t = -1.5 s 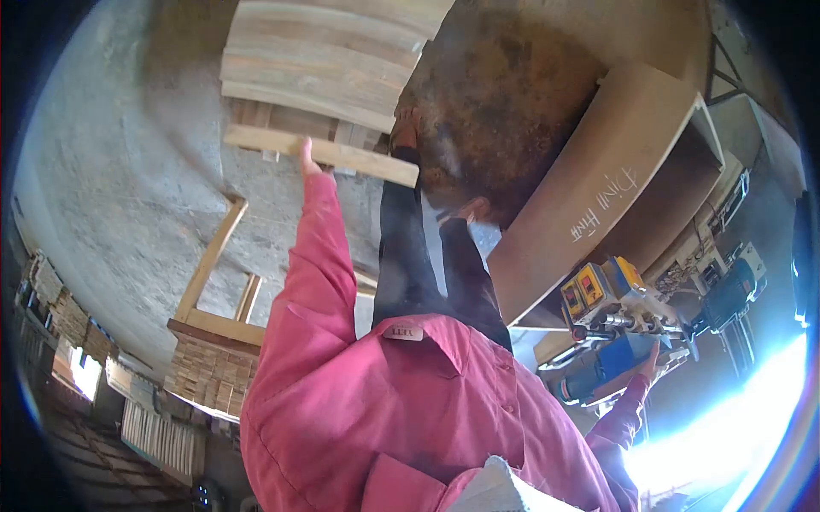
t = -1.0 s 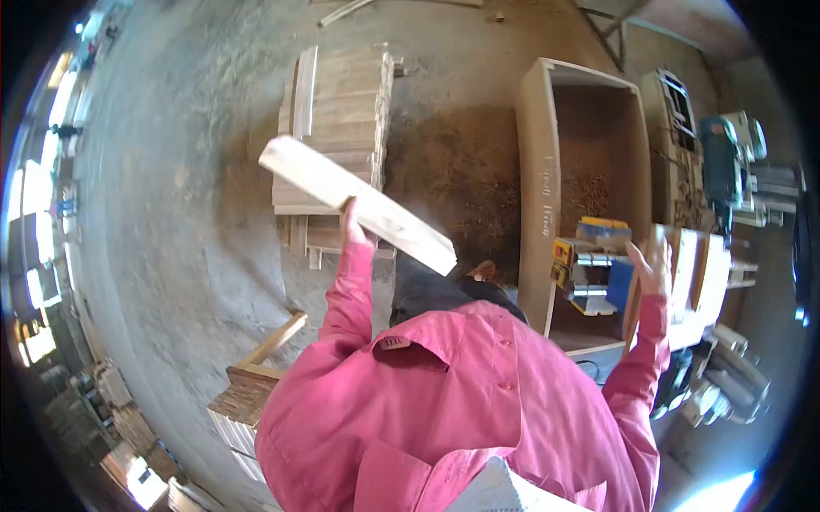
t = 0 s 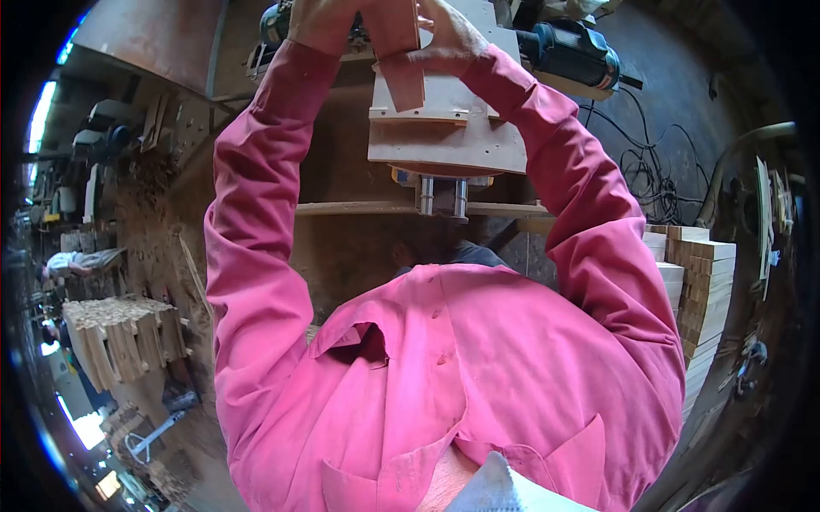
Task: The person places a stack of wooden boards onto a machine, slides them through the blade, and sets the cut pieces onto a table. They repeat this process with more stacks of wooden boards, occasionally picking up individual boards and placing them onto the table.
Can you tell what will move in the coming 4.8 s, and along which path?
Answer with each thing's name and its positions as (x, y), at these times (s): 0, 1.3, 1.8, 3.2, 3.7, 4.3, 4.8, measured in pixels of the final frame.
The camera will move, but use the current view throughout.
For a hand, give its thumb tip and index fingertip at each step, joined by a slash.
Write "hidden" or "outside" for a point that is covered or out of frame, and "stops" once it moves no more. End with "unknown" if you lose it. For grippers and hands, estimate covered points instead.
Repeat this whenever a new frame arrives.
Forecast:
stack of wooden boards: (391, 32) (337, 68) (353, 85) (384, 87) (372, 87) (381, 36) outside
sliding wooden saw table: (448, 102) (448, 102) (448, 102) (448, 102) (448, 102) (440, 40) (443, 5)
left hand: outside (241, 85)/(271, 58) (265, 116)/(301, 93) (261, 77)/(264, 83) (326, 110)/(312, 56) (336, 63)/(341, 21) (350, 8)/outside
right hand: (402, 67)/outside (386, 89)/(391, 38) (416, 109)/(416, 53) (417, 120)/(431, 59) (412, 115)/(425, 58) (415, 62)/(428, 13) (418, 5)/outside

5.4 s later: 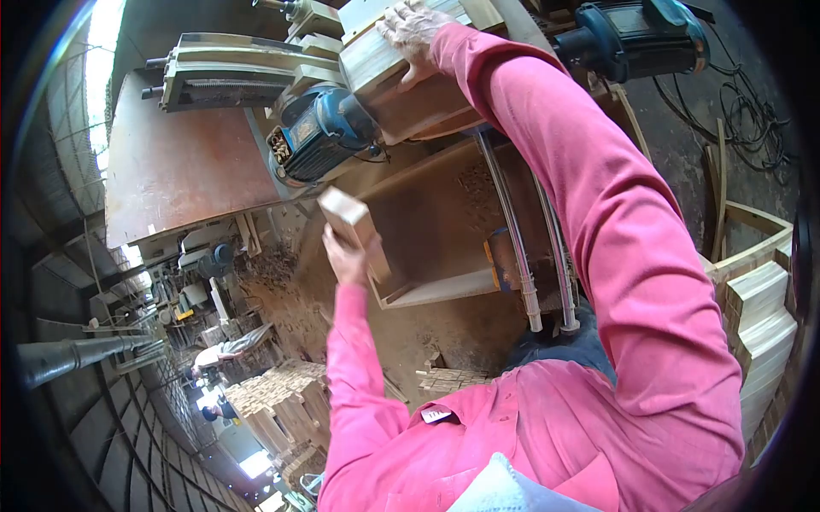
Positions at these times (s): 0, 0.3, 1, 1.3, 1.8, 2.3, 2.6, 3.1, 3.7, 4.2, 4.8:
stack of wooden boards: (395, 46) (418, 85) (458, 217) (501, 334) (769, 392) stops
short cut stack of wooden boards: (355, 233) (420, 339) (416, 386) (419, 386) (443, 386) (476, 326) (496, 269) (473, 280) (491, 273) (494, 286) (460, 306)
sliding wooden saw table: (433, 54) (453, 78) (496, 190) (518, 223) stops
left hand: (379, 238)/(334, 221) (433, 341)/(401, 327) (426, 391)/(404, 374) (431, 391)/(406, 373) (457, 393)/(421, 368) (484, 356)/(440, 309) (505, 301)/(486, 230) (383, 302)/(408, 254) (399, 301)/(412, 254) (411, 334)/(402, 307) (505, 418)/(493, 410)
right hand: (407, 93)/(385, 26) (421, 128)/(398, 55) (501, 259)/(484, 200) (503, 353)/(532, 303) unknown

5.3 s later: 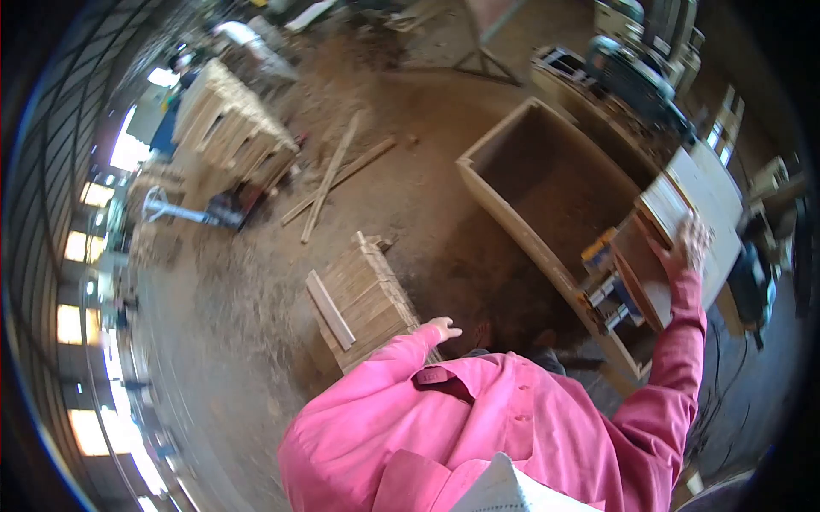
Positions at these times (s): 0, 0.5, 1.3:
short cut stack of wooden boards: (674, 218) (702, 200) hidden
sliding wooden saw table: (685, 230) (699, 211) hidden
left hand: (461, 332)/(449, 321) (480, 301)/(468, 290) (505, 327)/(487, 318)
right hand: (658, 240)/(691, 213) (681, 207)/(713, 185) unknown

